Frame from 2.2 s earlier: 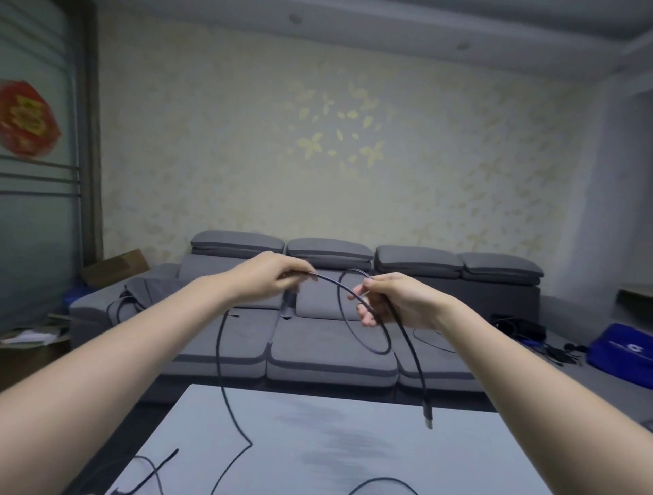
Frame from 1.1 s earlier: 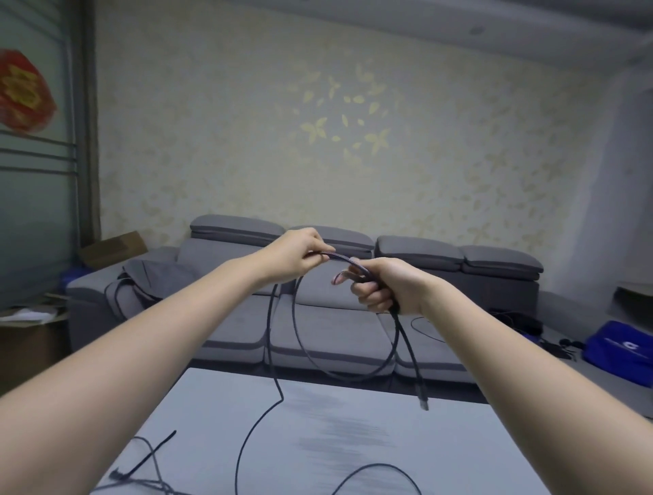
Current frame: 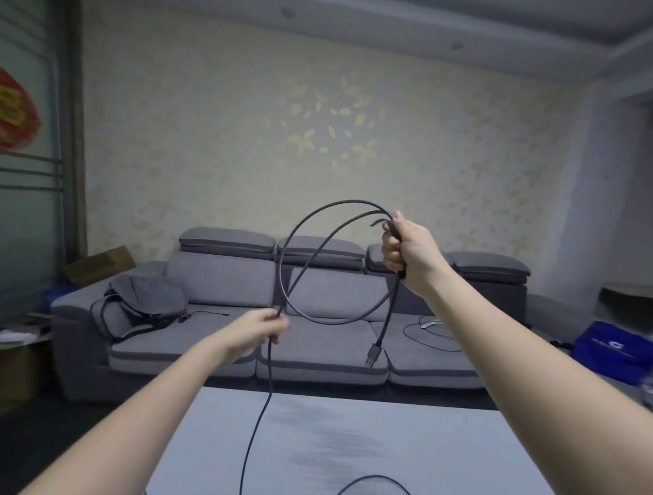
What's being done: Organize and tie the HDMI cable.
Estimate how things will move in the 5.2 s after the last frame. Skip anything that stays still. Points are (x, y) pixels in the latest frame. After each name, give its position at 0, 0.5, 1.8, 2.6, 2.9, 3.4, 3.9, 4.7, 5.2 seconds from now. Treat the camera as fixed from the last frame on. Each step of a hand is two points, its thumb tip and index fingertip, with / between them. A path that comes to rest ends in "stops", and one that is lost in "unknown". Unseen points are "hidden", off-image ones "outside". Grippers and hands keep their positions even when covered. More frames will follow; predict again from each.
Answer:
long black HDMI cable: (321, 248) (305, 260) (349, 264) (384, 299) (377, 319) (352, 283) (335, 293) (324, 269) (317, 243)
left hand: (288, 321)/(289, 330) (269, 313)/(258, 336) (291, 269)/(293, 291) (324, 316)/(322, 339) (306, 311)/(314, 322) (283, 258)/(291, 261) (294, 240)/(313, 235) (297, 249)/(295, 237) (290, 251)/(302, 232)
right hand: (393, 211)/(389, 229) (393, 217)/(388, 237) (384, 232)/(387, 253) (406, 283)/(410, 303) (388, 302)/(393, 323) (368, 277)/(367, 296) (324, 242)/(319, 260) (310, 245)/(305, 268) (330, 240)/(332, 261)

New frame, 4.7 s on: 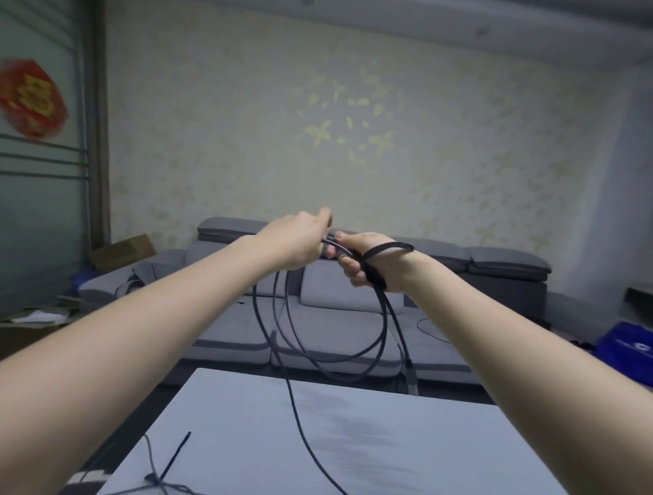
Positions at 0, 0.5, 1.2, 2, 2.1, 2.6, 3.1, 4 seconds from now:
long black HDMI cable: (349, 257) (344, 231) (351, 210) (297, 227) (305, 229) (337, 273) (353, 271) (349, 273)
left hand: (322, 237)/(320, 225) (316, 238)/(328, 220) (312, 229)/(320, 228) (285, 315)/(295, 339) (288, 306)/(292, 330) (338, 319)/(339, 329) (337, 276)/(340, 286) (313, 235)/(301, 247)
right hand: (335, 233)/(331, 255) (357, 227)/(359, 248) (385, 212)/(398, 236) (385, 159)/(386, 188) (381, 165)/(382, 192) (340, 228)/(351, 250) (366, 236)/(374, 256) (367, 224)/(379, 246)

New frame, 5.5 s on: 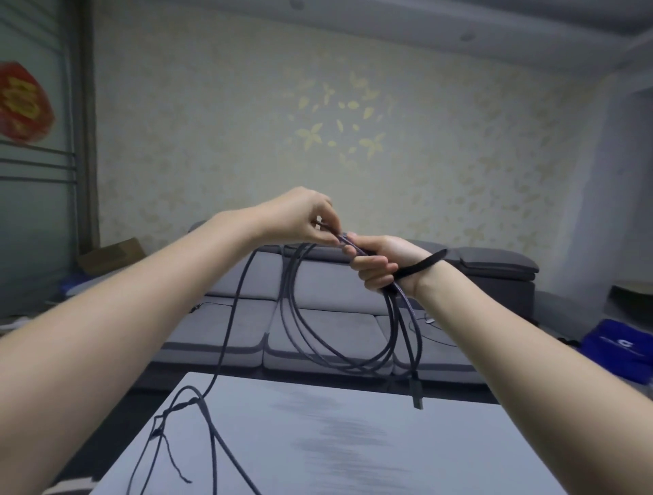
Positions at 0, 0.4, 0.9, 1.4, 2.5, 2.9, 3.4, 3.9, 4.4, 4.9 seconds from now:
long black HDMI cable: (337, 240) (338, 231) (349, 233) (339, 244) (313, 266) (325, 264) (324, 254) (350, 248) (338, 248) (342, 233)
left hand: (339, 241)/(339, 236) (327, 230)/(331, 242) (341, 232)/(322, 248) (332, 231)/(299, 252) (289, 373)/(299, 376) (265, 307)/(279, 316) (253, 236)/(270, 238) (324, 281)/(314, 290) (321, 259)/(314, 256) (252, 249)/(266, 257)
right hand: (344, 235)/(352, 253) (358, 226)/(367, 244) (379, 231)/(398, 254) (351, 244)/(378, 266) (380, 206)/(394, 231) (375, 206)/(384, 232) (374, 184)/(378, 212) (355, 175)/(348, 200) (351, 203)/(362, 232) (354, 165)/(361, 196)

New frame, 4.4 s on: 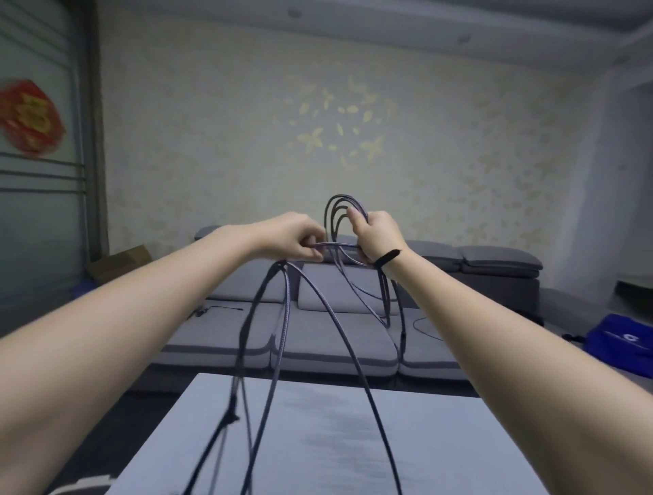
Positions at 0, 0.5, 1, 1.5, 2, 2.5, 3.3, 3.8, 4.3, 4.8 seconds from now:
long black HDMI cable: (338, 248) (341, 234) (353, 221) (364, 244) (370, 245) (376, 239) (363, 231) (368, 245) (369, 248) (322, 282)
left hand: (322, 258)/(316, 255) (259, 251)/(271, 257) (270, 247)/(293, 252) (333, 277)/(323, 278) (293, 305)/(276, 272) (265, 269)/(274, 268) (270, 237)/(289, 245) (322, 303)/(314, 310) (280, 271)/(277, 282) (264, 213)/(273, 214)
right hand: (348, 206)/(359, 232) (350, 171)/(358, 199) (367, 160)/(368, 188) (378, 154)/(371, 177) (396, 151)/(386, 175) (401, 159)/(393, 181) (389, 151)/(384, 174) (396, 153)/(386, 175) (391, 182)/(386, 197) (335, 206)/(351, 225)

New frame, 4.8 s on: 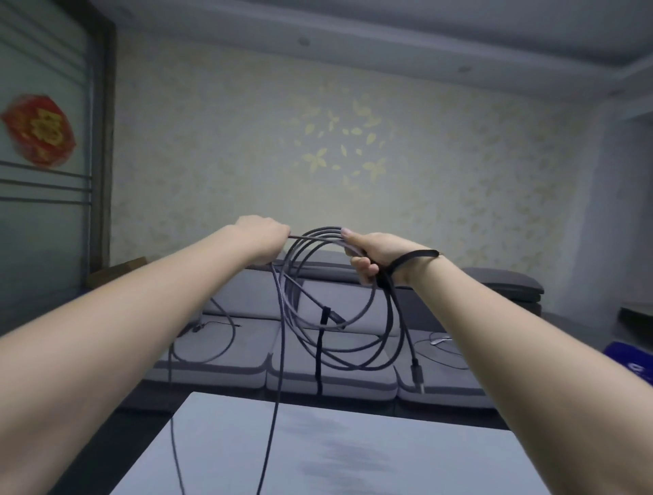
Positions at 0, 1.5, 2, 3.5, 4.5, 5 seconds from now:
long black HDMI cable: (324, 306) (340, 310) (345, 301) (351, 289) (330, 294) (343, 282)
left hand: (269, 235)/(277, 236) (305, 236)/(309, 234) (270, 260)/(314, 251) (245, 311)/(232, 317) (302, 272)/(307, 280) (275, 326)/(297, 340)
right hand: (340, 230)/(356, 250) (330, 235)/(331, 263) (347, 247)/(361, 268) (379, 244)/(393, 266) (349, 234)/(367, 255) (370, 229)/(381, 252)

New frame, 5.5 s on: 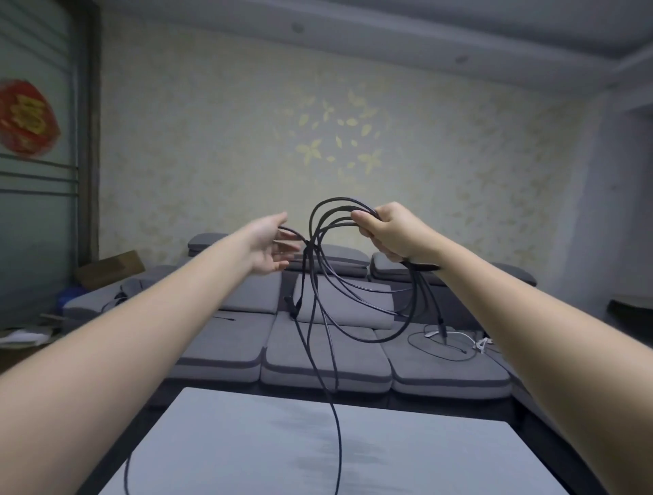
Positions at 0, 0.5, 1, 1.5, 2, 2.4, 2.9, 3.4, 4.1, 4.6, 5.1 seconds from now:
long black HDMI cable: (332, 274) (328, 263) (331, 269) (322, 267) (320, 258) (325, 257) (329, 256) (349, 257) (341, 257) (330, 253) (322, 252)
left hand: (289, 216)/(303, 239) (307, 199)/(304, 225) (306, 233)/(304, 251) (297, 263)/(297, 266) (281, 280)/(295, 271) (260, 251)/(291, 240) (269, 251)/(272, 261) (263, 274)/(281, 276) (272, 249)/(279, 244) (255, 218)/(251, 237) (261, 248)/(250, 241)
right hand: (354, 210)/(373, 233) (361, 194)/(380, 218) (364, 210)/(384, 232) (351, 206)/(374, 229) (341, 197)/(362, 222) (351, 204)/(372, 229) (359, 208)/(380, 232) (379, 203)/(396, 227) (370, 201)/(383, 226) (357, 195)/(377, 220) (352, 192)/(373, 218)

